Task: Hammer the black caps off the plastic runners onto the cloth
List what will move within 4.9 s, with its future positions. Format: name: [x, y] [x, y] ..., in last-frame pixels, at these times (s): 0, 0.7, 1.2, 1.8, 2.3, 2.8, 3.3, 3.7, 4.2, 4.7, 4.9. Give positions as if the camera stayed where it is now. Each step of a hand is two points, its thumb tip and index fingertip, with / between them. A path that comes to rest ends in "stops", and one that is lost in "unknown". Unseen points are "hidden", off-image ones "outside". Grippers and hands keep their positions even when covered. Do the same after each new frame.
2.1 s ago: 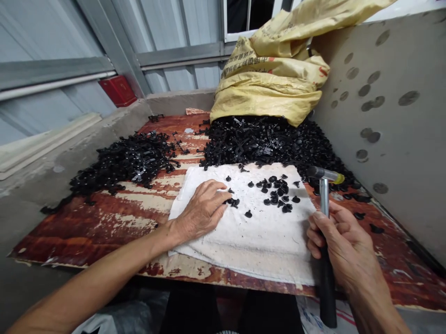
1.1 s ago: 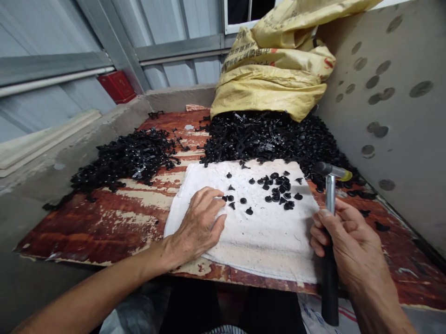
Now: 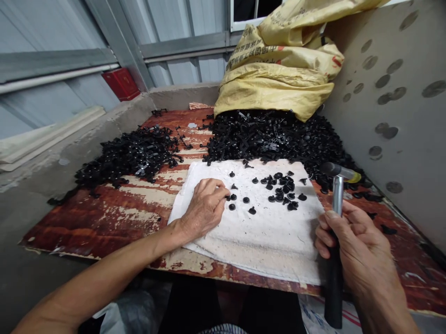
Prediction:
hammer with black handle and yellow tip: [336, 236] [335, 235] [336, 235] [334, 236] [340, 236] [345, 235] stops
left hand: [220, 198]/[230, 197] [217, 200]/[224, 201] [217, 195]/[223, 200] [227, 180]/[227, 186] [257, 183]/[263, 187] [253, 191]/[262, 193] [277, 198]/[280, 201] [273, 193]/[282, 195] [280, 190]/[277, 200] [255, 174]/[254, 181] [248, 179]/[248, 184]
right hand: [318, 209]/[330, 205] [315, 209]/[329, 205] [317, 210]/[330, 204] [321, 210]/[330, 207] [327, 207]/[333, 204] [336, 207]/[335, 202] [336, 208]/[334, 201] [337, 208]/[336, 203] [338, 207]/[337, 202] [335, 207]/[337, 203] [335, 206]/[337, 204]

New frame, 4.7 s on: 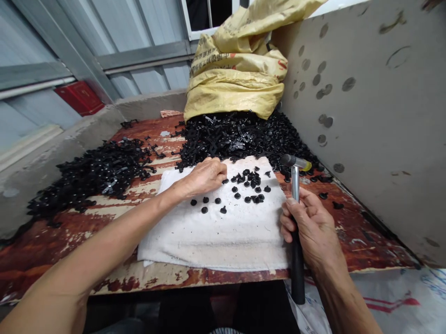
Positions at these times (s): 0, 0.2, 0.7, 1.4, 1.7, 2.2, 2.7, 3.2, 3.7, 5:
left hand: [223, 175]/[222, 182] [218, 180]/[219, 186] [233, 171]/[237, 176] [231, 178]/[235, 184] [237, 178]/[235, 184] [247, 188]/[245, 191] [254, 196]/[252, 203] [232, 205]/[230, 215] [256, 206]/[261, 210] [240, 162]/[241, 167]

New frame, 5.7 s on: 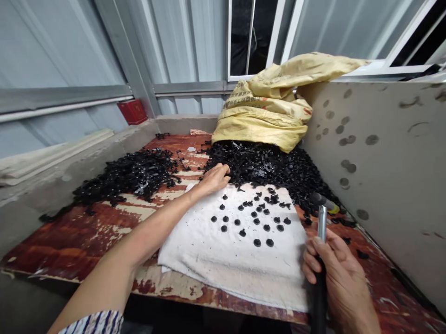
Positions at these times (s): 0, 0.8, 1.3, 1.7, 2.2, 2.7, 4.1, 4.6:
black plastic runner with arms: hidden [205, 170] [198, 216] [192, 211] [195, 215] [195, 219] [202, 217] [203, 217]
left hand: [227, 177]/[228, 174] [207, 168]/[210, 163] [202, 207]/[197, 207] [207, 212]/[195, 209] [207, 216]/[200, 216] [207, 214]/[201, 214] [209, 215]/[204, 212] [209, 215]/[206, 212]
right hand: [309, 232]/[313, 231] [307, 238]/[313, 234] [304, 239]/[312, 235] [306, 238]/[311, 239] [300, 240]/[313, 240] [302, 241]/[316, 239] [304, 245]/[310, 233] [305, 245]/[313, 236]

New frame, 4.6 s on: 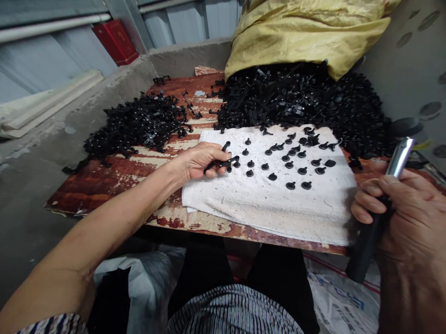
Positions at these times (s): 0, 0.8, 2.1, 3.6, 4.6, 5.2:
hammer with black handle and yellow tip: [386, 196] [385, 197] [277, 178] [276, 185] [314, 209] [317, 209]
black plastic runner with arms: [223, 161] [224, 162] [220, 162] [231, 174] [233, 178] [234, 179]
small black round cap: [237, 165] [237, 165] [237, 165] [249, 163] [238, 161] [241, 165]
right hand: [364, 181]/[379, 171] [362, 182]/[376, 169] [283, 185]/[254, 158] [253, 164]/[257, 178] [305, 183]/[298, 188] [308, 184]/[301, 186]

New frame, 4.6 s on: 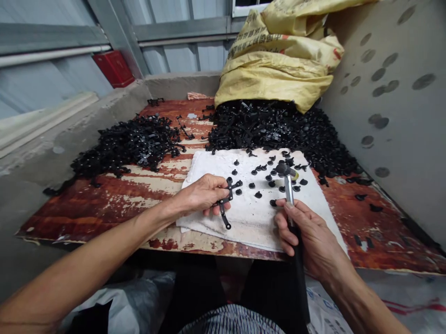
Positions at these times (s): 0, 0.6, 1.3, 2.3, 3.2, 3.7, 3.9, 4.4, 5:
hammer with black handle and yellow tip: [293, 225] [295, 225] [296, 225] [294, 226] [287, 215] [308, 219] stops
black plastic runner with arms: [225, 198] [226, 199] [226, 198] [226, 198] [225, 201] [218, 182] [222, 177] stops
small black round cap: [239, 184] [239, 184] [239, 184] [239, 184] [239, 184] [223, 165] [220, 159] stops
left hand: [229, 194]/[228, 200] [230, 194]/[228, 200] [232, 194]/[230, 201] [232, 195]/[228, 201] [230, 198]/[228, 202] [228, 186]/[221, 178] [230, 177]/[221, 172] stops
right hand: [283, 203]/[280, 206] [286, 204]/[282, 204] [286, 205]/[283, 204] [285, 206]/[278, 204] [283, 219]/[264, 186] [302, 201]/[296, 190] [303, 200]/[299, 191] [300, 201]/[295, 193] [300, 202]/[295, 194]

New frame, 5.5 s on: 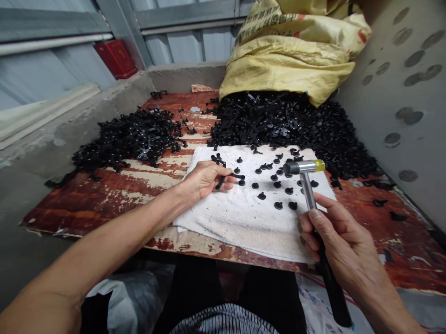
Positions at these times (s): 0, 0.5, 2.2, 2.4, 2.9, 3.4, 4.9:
hammer with black handle and yellow tip: [316, 229] [316, 230] [324, 213] [325, 224] [329, 222] stops
small black round cap: [242, 183] [242, 183] [233, 182] [236, 182] [236, 172] hidden hidden
left hand: [231, 173]/[224, 168] [231, 172]/[223, 167] [217, 176]/[212, 172] [215, 171]/[219, 165] [229, 164]/[221, 165] [231, 163]/[224, 158] [228, 165]/[221, 161]
right hand: [310, 208]/[304, 197] [309, 207]/[303, 197] [306, 201]/[295, 172] [315, 204]/[310, 182] [322, 200]/[319, 179] stops

